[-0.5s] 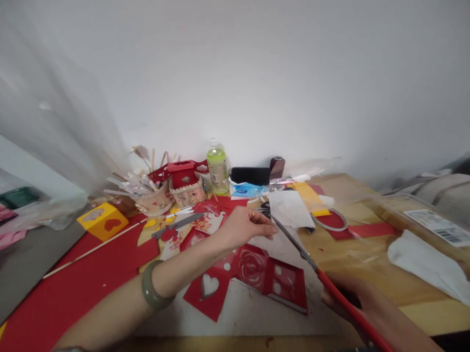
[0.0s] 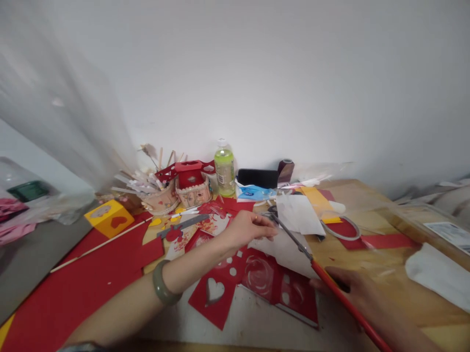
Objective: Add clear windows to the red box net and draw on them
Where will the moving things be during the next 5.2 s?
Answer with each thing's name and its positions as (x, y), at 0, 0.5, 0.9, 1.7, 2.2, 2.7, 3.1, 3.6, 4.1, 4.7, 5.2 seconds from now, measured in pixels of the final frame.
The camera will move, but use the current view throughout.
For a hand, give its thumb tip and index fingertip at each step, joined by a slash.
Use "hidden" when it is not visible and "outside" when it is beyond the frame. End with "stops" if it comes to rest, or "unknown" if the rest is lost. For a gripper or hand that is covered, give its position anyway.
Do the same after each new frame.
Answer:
red and yellow scissors: (314, 263) (294, 233) stops
small clear plastic window square: (285, 244) (257, 263) (240, 298) (215, 321) (219, 317) (218, 316) (218, 318) (219, 316) (219, 313) (223, 311) (220, 304)
left hand: (283, 235)/(276, 234) (258, 249)/(254, 244) (246, 296)/(245, 299) (225, 317)/(219, 331) (222, 315)/(224, 331) (221, 316)/(225, 334) (217, 313)/(218, 329) (218, 312)/(223, 331) (219, 309)/(226, 328) (223, 301)/(226, 311) (215, 293)/(225, 284)
right hand: (307, 280)/(318, 294) (294, 243)/(293, 238) (234, 288)/(235, 283) (211, 308)/(214, 316) (215, 307)/(220, 326) (216, 307)/(222, 328) (217, 311)/(212, 316) (217, 308)/(216, 324) (218, 300)/(218, 320) (226, 295)/(220, 301) (230, 282)/(222, 268)

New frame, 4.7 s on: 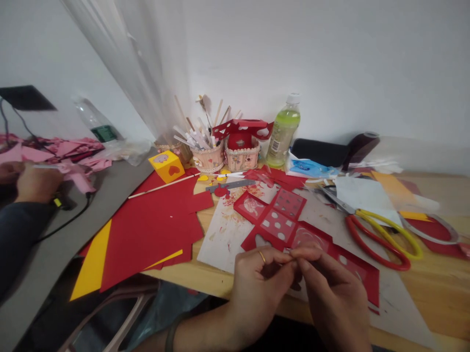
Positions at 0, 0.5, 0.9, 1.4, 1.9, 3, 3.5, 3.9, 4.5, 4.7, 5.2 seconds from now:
small clear plastic window square: (295, 269) (289, 262) (286, 260) (283, 294) (281, 287) (250, 266) (273, 266) (281, 270) (287, 268) (306, 275) (294, 264)
thin clear protective film: hidden hidden hidden hidden (291, 295) (355, 284) outside outside hidden hidden hidden
left hand: (299, 261)/(299, 270) (283, 251)/(293, 247) (280, 253)/(293, 249) (294, 323)/(290, 278) (286, 303)/(280, 262) (250, 246)/(240, 252) (264, 250)/(250, 252) (270, 255)/(257, 257) (277, 257)/(264, 258) (292, 264)/(281, 265) (296, 266)/(279, 236)
right hand: (297, 256)/(289, 260) (300, 247)/(296, 231) (293, 257)/(285, 246) unknown

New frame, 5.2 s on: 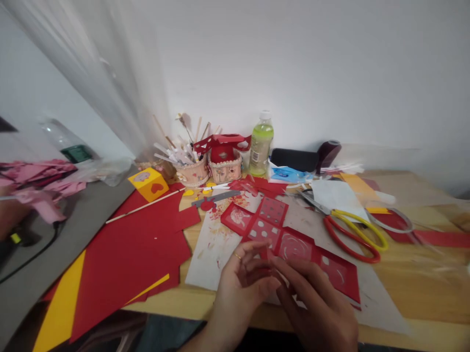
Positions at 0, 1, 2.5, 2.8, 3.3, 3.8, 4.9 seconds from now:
small clear plastic window square: (278, 274) (268, 270) stops
left hand: (279, 276)/(263, 247) (273, 263)/(267, 267) (273, 263)/(262, 269) (275, 264)/(264, 272) (258, 258)/(261, 249) (250, 266)/(269, 252) (253, 267)/(268, 255)
right hand: (284, 273)/(273, 263) (262, 259)/(261, 267) (265, 257)/(259, 263) (263, 254)/(258, 265) (269, 260)/(268, 263) (261, 265)/(258, 270) (264, 264)/(260, 264)

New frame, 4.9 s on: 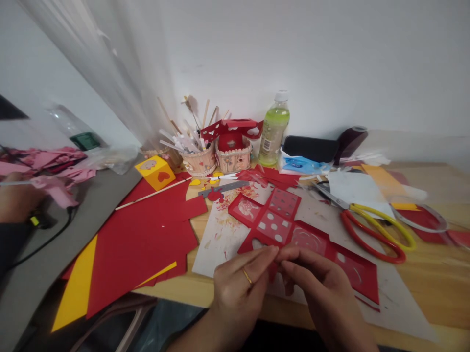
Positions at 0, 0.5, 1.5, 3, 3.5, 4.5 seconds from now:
left hand: (265, 263)/(282, 251) (261, 263)/(279, 251) (266, 270)/(281, 253) (270, 270)/(280, 256) (270, 272)/(280, 256) (275, 270)/(277, 251)
right hand: (276, 259)/(271, 259) (274, 259)/(275, 267) (277, 261)/(277, 270) (275, 262)/(279, 274) (277, 262)/(281, 276) (284, 273)/(287, 288)

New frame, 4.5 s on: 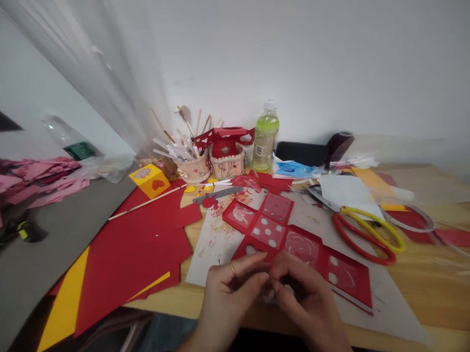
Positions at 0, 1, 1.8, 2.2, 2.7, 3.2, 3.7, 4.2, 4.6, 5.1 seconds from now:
small clear plastic window square: (269, 282) (269, 274) (282, 284) (287, 288) (285, 291) (285, 289) (271, 278) (262, 252) (252, 254) (251, 251)
thin clear protective film: (275, 286) outside outside outside outside hidden hidden hidden hidden hidden
left hand: (266, 276)/(268, 257) (255, 266)/(255, 261) (259, 282)/(265, 276) (263, 283)/(264, 279) (263, 287)/(264, 285) (257, 290)/(272, 286) (252, 278)/(263, 274) (223, 270)/(229, 252) (232, 275)/(240, 266) (231, 276)/(239, 270)
right hand: (275, 279)/(278, 294) outside outside outside outside outside/(442, 189) (282, 304)/(282, 269) (273, 268)/(270, 255) (262, 262)/(258, 256) (269, 251)/(253, 255)

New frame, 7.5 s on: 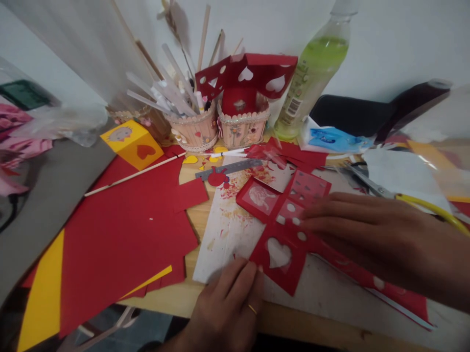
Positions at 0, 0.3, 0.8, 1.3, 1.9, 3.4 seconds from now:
red box net with cutouts: (303, 231) (303, 231) (303, 231) (303, 231) (303, 231) (344, 256)
small clear plastic window square: (278, 254) (278, 254) (278, 254) (278, 254) (278, 254) (281, 263)
left hand: (254, 293)/(264, 276) (255, 295)/(264, 277) (261, 260)/(270, 240) (261, 265)/(270, 253) (251, 268)/(264, 257) (290, 271)/(282, 271)
right hand: (331, 232)/(296, 231) (334, 274)/(288, 258) (300, 256)/(272, 240) (324, 276)/(285, 253) (328, 287)/(276, 273) (358, 288)/(338, 262)

